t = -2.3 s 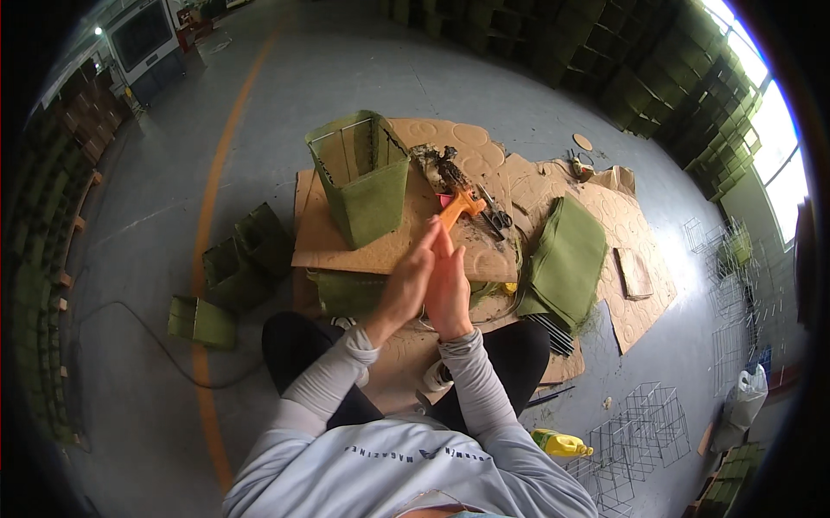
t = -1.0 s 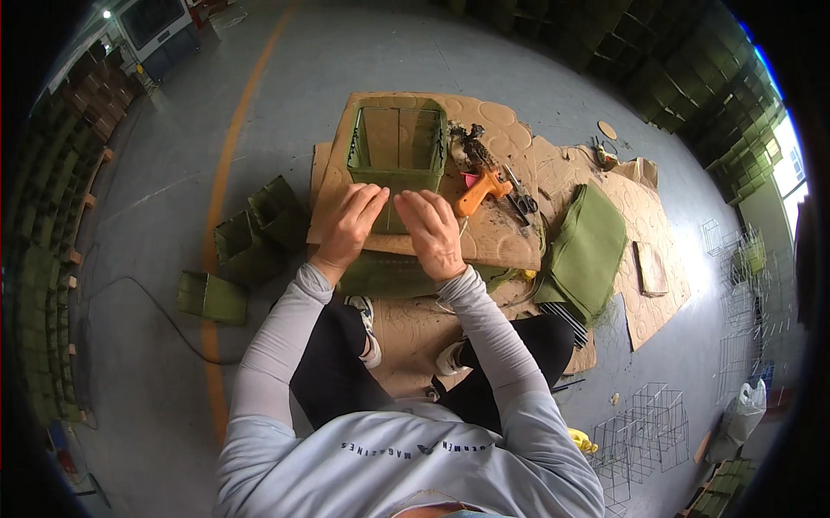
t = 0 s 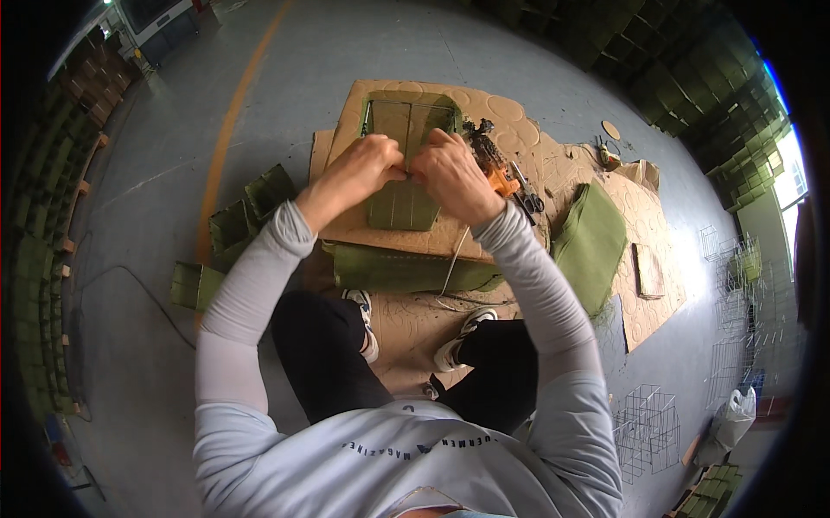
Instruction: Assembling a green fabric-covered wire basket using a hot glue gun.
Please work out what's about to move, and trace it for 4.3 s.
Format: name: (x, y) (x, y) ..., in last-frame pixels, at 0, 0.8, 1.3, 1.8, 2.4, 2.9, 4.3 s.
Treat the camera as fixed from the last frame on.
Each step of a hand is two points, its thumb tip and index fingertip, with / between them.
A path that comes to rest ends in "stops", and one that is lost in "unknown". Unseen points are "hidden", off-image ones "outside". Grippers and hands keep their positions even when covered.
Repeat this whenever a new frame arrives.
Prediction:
green fabric-covered wire basket: (407, 155) (406, 153) (391, 162) (392, 156) (385, 151) (385, 147) (388, 143)
left hand: (397, 173)/(398, 164) (386, 177)/(394, 164) (358, 170)/(364, 158) (389, 193)/(380, 163) (359, 190)/(362, 181) (367, 176)/(371, 162) (382, 158)/(377, 157)
right hand: (420, 173)/(422, 171) (412, 190)/(407, 155) (478, 193)/(471, 158) (462, 125)/(448, 118) (429, 205)/(419, 184) (415, 176)/(404, 149) (408, 158)/(391, 143)

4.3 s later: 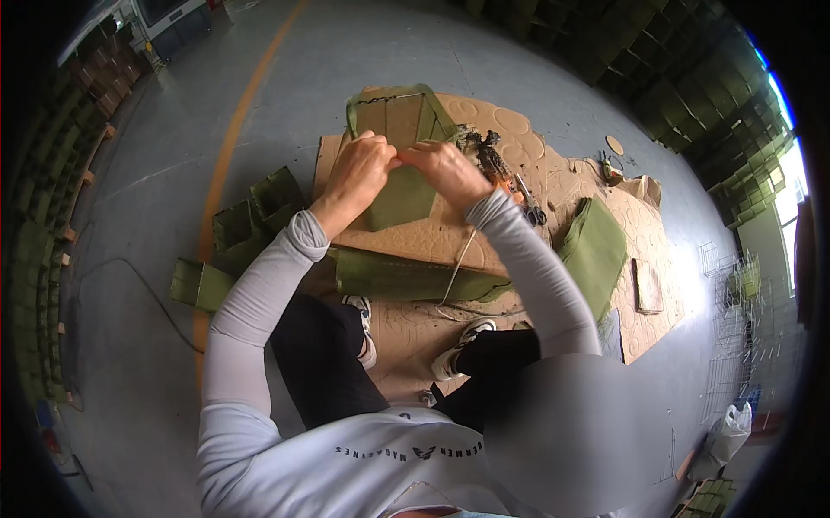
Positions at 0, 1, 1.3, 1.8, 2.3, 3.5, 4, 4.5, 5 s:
green fabric-covered wire basket: (399, 149) (398, 151) (400, 146) (406, 153) (409, 161) (414, 214) (422, 234) (421, 222) (423, 216)
left hand: (393, 164)/(388, 162) (379, 179)/(380, 175) (430, 178)/(424, 175) (410, 186)/(416, 175) (407, 162)/(412, 150) (432, 278)/(434, 271) (433, 298)/(435, 291) (433, 285)/(429, 282) (431, 286)/(430, 281)
right hand: (419, 165)/(402, 149) (395, 193)/(395, 173) (439, 193)/(438, 169) (432, 191)/(432, 184) (481, 171)/(479, 160) (475, 263)/(479, 276) (468, 269)/(478, 300) (455, 261)/(474, 277) (458, 243)/(481, 256)

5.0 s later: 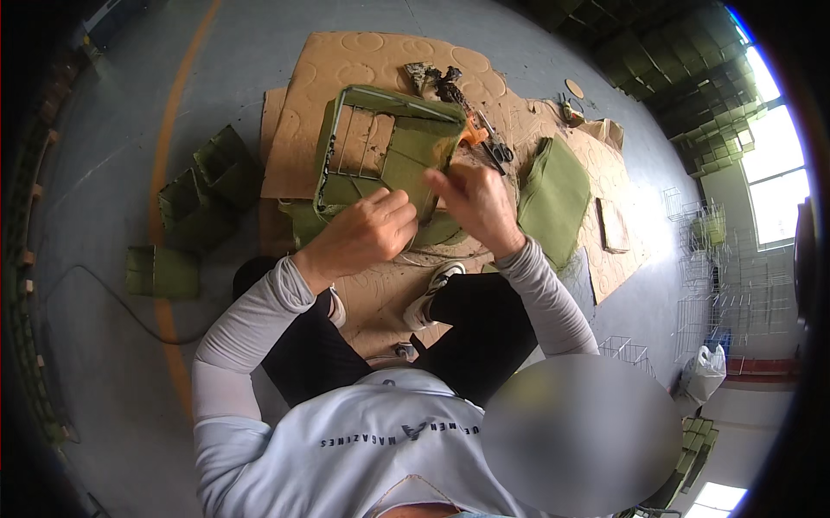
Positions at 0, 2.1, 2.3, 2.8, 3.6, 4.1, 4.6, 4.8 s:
green fabric-covered wire basket: (388, 155) (379, 122) (377, 114) (382, 118) (389, 109) (393, 108) (394, 114) (390, 108)
left hand: (402, 233)/(401, 227) (379, 177)/(381, 161) (354, 180)/(359, 145) (339, 147)/(340, 119) (370, 138)/(386, 117) (387, 125)/(397, 111) (367, 139)/(377, 118) (368, 135)/(381, 114)
right hand: (429, 182)/(454, 196) (433, 111)/(440, 117) (419, 75)/(427, 75) (470, 91)/(470, 77) (425, 158)/(419, 123) (425, 126)/(420, 118) (421, 140)/(417, 109) (405, 147)/(397, 112)

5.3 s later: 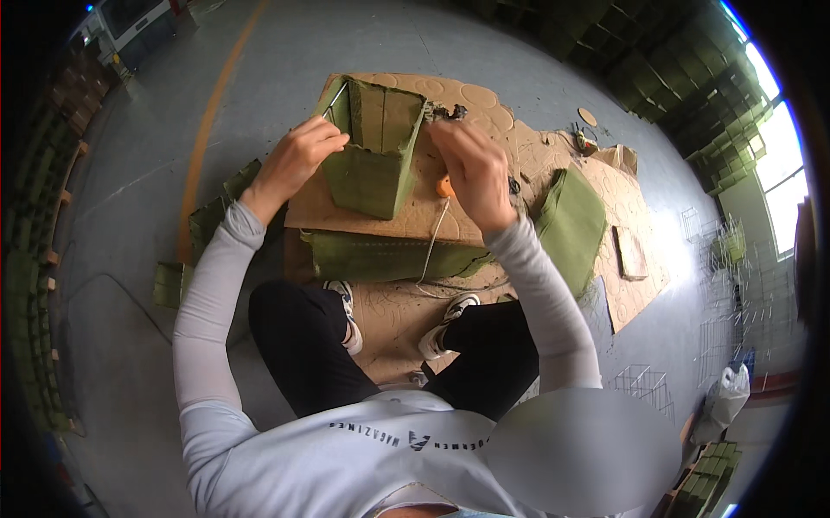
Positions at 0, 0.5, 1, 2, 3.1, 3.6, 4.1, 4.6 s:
left hand: (339, 155)/(348, 145) (378, 178)/(393, 158) (387, 164)/(388, 156) (385, 191)/(386, 174) (364, 185)/(373, 170) (371, 163)/(373, 157) (387, 186)/(386, 180) (362, 178)/(360, 163)
right hand: (434, 153)/(425, 137) (424, 186)/(411, 159) (417, 171)/(400, 155) (420, 190)/(407, 165) (392, 192)/(389, 174) (390, 172)/(387, 168) (404, 180)/(394, 168) (377, 159)/(373, 150)

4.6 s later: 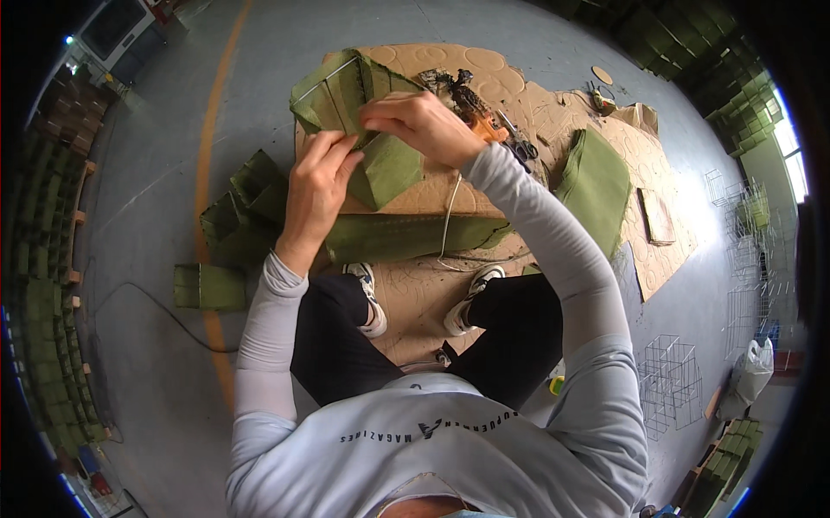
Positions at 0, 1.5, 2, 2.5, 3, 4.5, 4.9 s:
green fabric-covered wire basket: (363, 127) (367, 119) (370, 120) (380, 144) (355, 163) (359, 127) (378, 137)
orange hot glue gun: (484, 124) hidden hidden hidden hidden (482, 125) (510, 123)
left hand: (361, 158)/(356, 143) (363, 126)/(362, 108) (389, 142)/(385, 138) (386, 128)/(378, 122) (328, 119)/(323, 125) (305, 102)/(297, 103) (335, 108)/(329, 103)
right hand: (375, 136)/(370, 128) (426, 126)/(405, 104) (416, 142)/(411, 135) (445, 127)/(443, 127) (428, 123)/(427, 123) (461, 135)/(475, 142) (492, 153)/(494, 138)

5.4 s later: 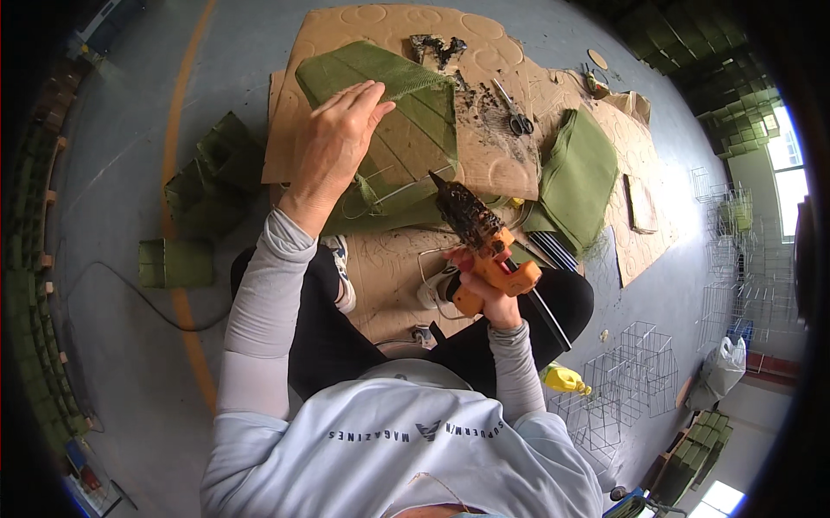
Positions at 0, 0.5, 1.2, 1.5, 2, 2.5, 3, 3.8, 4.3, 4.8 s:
orange hot glue gun: (486, 246) (471, 257) (470, 257) (466, 258) (473, 253) (459, 262) (456, 261) (409, 278) (392, 284) (401, 284)
left hand: (386, 104)/(380, 84) (381, 114)/(378, 92) (390, 118)/(379, 101) (387, 117)/(379, 99) (387, 117)/(378, 98) (384, 117)/(381, 95) (374, 113)/(373, 91) (345, 118)/(343, 97) (311, 118)/(311, 101) (316, 119)/(315, 101)
right hand: (463, 278)/(462, 258) (449, 291)/(449, 276) (446, 288)/(446, 275) (443, 291)/(444, 277) (445, 282)/(447, 276) (433, 294)/(434, 287) (431, 292)/(432, 286) (396, 309)/(398, 290) (382, 313)/(385, 289) (391, 311)/(396, 297)

